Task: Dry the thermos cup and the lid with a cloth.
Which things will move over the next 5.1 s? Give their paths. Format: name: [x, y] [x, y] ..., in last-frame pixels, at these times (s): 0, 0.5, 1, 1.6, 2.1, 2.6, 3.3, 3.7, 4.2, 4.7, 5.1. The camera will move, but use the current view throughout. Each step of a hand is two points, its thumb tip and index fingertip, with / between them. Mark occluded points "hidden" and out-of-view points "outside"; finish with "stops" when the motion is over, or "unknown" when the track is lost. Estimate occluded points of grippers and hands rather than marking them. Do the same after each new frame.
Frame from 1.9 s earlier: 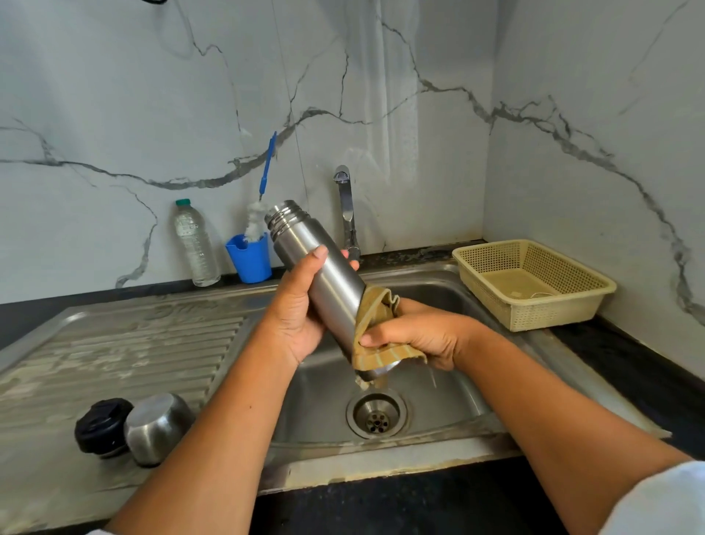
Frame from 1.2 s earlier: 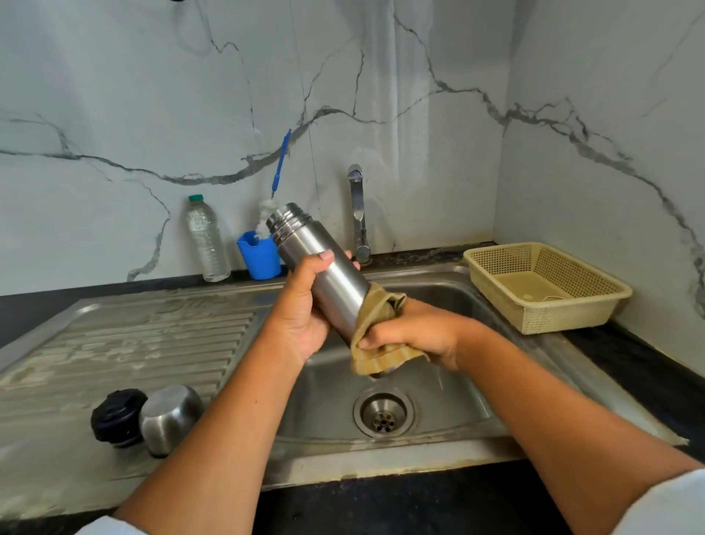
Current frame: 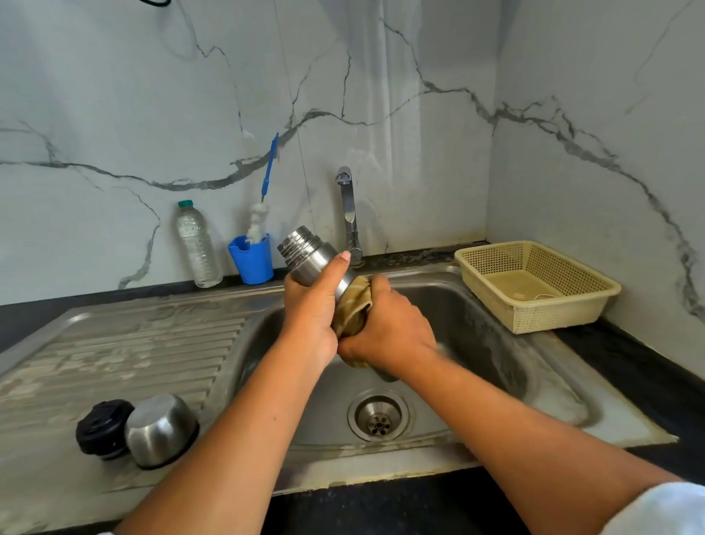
stainless steel thermos flask: [336, 289] [344, 295] [345, 317] [339, 289] [365, 308] [408, 254] [408, 289] [417, 293] [408, 293] [403, 291] [379, 293]
tan striped cloth: [354, 309] [360, 315] [369, 327] [348, 303] [369, 306] [395, 279] [426, 264] [457, 249] [453, 258] [456, 253] [443, 285]
left hand: [353, 256]/[327, 257] [340, 245]/[339, 246] [339, 255]/[337, 245] [338, 250]/[323, 257] [340, 231]/[343, 245] [428, 349]/[387, 286] [396, 349]/[376, 297] [401, 354]/[396, 314] [381, 355]/[373, 303] [371, 350]/[366, 291] [318, 329]/[327, 271]
right hand: [334, 346]/[364, 296] [343, 338]/[341, 312] [346, 351]/[334, 326] [337, 335]/[362, 277] [347, 323]/[343, 307] [382, 272]/[382, 269] [407, 254]/[416, 253] [443, 235]/[425, 239] [438, 241]/[437, 245] [439, 237]/[443, 235] [443, 266]/[433, 271]

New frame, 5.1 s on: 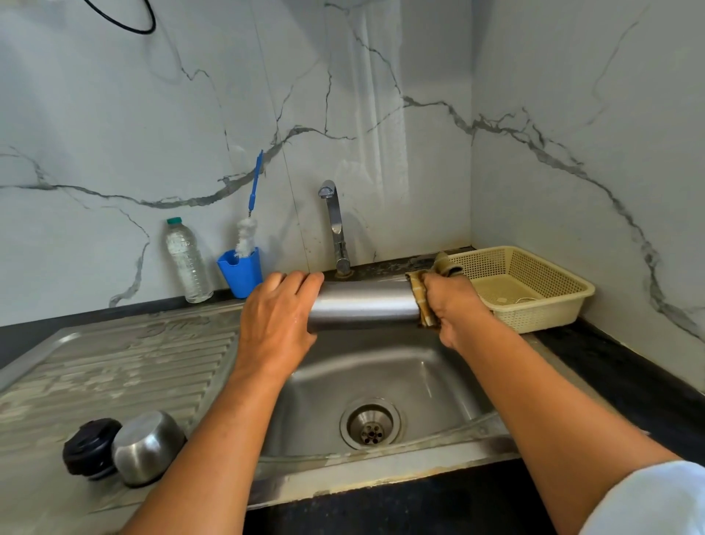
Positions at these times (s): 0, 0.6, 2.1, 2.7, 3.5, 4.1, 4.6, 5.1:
stainless steel thermos flask: [363, 302] [368, 314] [362, 311] [361, 270] [319, 242] [295, 264] [297, 256] [20, 303]
tan striped cloth: [425, 292] [459, 270] [430, 261] [396, 272] [371, 300] [388, 290] [361, 302] [152, 328]
left hand: [305, 340]/[311, 283] [335, 366]/[331, 308] [334, 366]/[331, 309] [389, 315]/[369, 290] [344, 275]/[323, 255] [332, 290]/[300, 271] [328, 284]/[294, 260] [64, 343]/[15, 310]
right hand: [425, 274]/[415, 279] [477, 236]/[447, 247] [414, 248]/[411, 258] [389, 251]/[365, 259] [348, 288]/[328, 299] [384, 277]/[375, 278] [350, 290]/[362, 283] [163, 331]/[159, 327]

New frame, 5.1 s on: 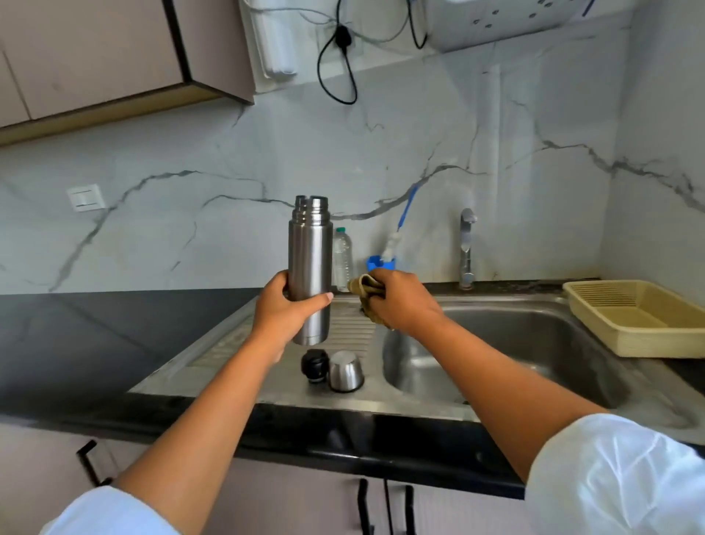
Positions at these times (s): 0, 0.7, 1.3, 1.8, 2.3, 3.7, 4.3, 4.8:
stainless steel thermos flask: [311, 270] [248, 323] [256, 325] [271, 345] stops
tan striped cloth: [368, 296] [341, 321] [356, 328] [371, 335] [414, 332] [496, 312] [497, 314] [494, 326]
black thermos stopper lid: [315, 365] [315, 365] [315, 365] [316, 366] [314, 351] [466, 302] [470, 300] [478, 300]
left hand: [332, 295]/[308, 274] [274, 337]/[246, 324] [284, 344]/[247, 331] [316, 388]/[325, 340] [309, 366]/[326, 337] [485, 315]/[472, 289] [477, 301]/[474, 290] [482, 304]/[481, 291]
right hand: [374, 299]/[372, 296] [352, 329]/[346, 323] [364, 336]/[359, 328] [376, 342]/[373, 331] [419, 328]/[413, 328] [505, 297]/[479, 295] [481, 302]/[481, 289] [488, 290]/[469, 305]

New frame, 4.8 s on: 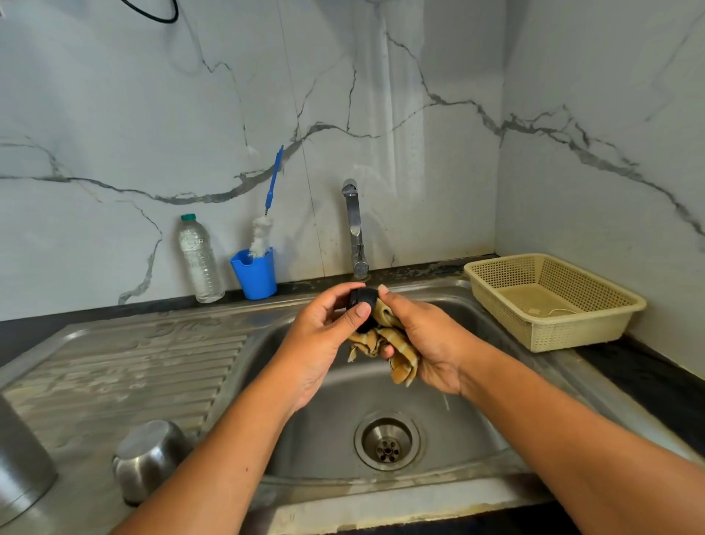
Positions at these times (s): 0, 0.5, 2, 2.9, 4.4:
tan striped cloth: [388, 339] [372, 313] [377, 332] [383, 320] [387, 351]
black thermos stopper lid: [363, 304] [348, 317] [338, 300] [348, 304] [351, 318]
left hand: [368, 311]/[368, 289] [341, 284]/[357, 311] [350, 309]/[330, 289] [362, 317]/[346, 285] [355, 313]/[353, 299]
right hand: [375, 288]/[354, 312] [354, 331]/[354, 283] [374, 295]/[358, 287] [382, 289]/[365, 279] [369, 316]/[365, 305]

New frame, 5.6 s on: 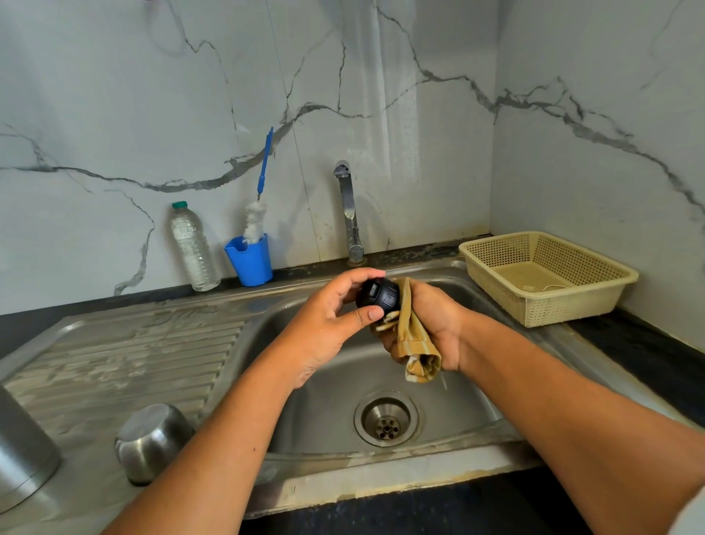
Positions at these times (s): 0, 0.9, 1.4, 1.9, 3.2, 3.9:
tan striped cloth: [412, 333] [397, 309] [366, 324] [375, 334] [385, 335] [374, 314]
black thermos stopper lid: [378, 297] [347, 290] [338, 295] [345, 297] [353, 300] [351, 292]
left hand: [380, 312]/[385, 273] [346, 295]/[339, 269] [344, 296]/[341, 277] [350, 292]/[352, 285] [348, 284]/[356, 293] [354, 302]/[351, 278]
right hand: [385, 289]/[374, 308] [402, 264]/[394, 269] [362, 291]/[350, 276] [365, 303]/[355, 271] [362, 315]/[360, 267] [378, 272]/[363, 260]

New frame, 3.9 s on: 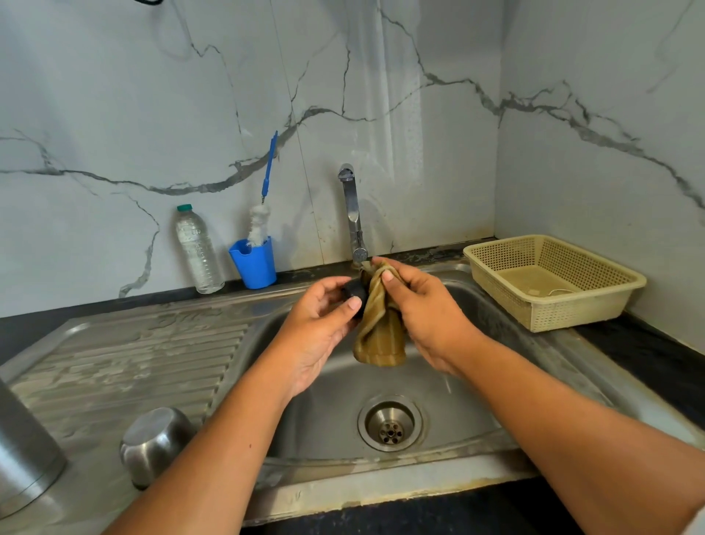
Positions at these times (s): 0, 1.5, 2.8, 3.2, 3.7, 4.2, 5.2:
tan striped cloth: [379, 318] [386, 339] [383, 318] [375, 317] [371, 327] [398, 336] [379, 317]
black thermos stopper lid: [356, 296] [355, 297] [350, 298] [340, 290] [346, 297] [368, 305] [351, 284]
left hand: [358, 306]/[355, 282] [366, 318]/[354, 283] [355, 295]/[349, 282] [341, 287]/[336, 277] [349, 296]/[354, 289] [377, 316]/[383, 284] [341, 291]/[346, 278]
right hand: [382, 276]/[367, 264] [377, 291]/[365, 290] [387, 286]/[374, 286] [371, 288]/[352, 274] [363, 297]/[350, 265] [392, 275]/[377, 309] [372, 296]/[363, 284]

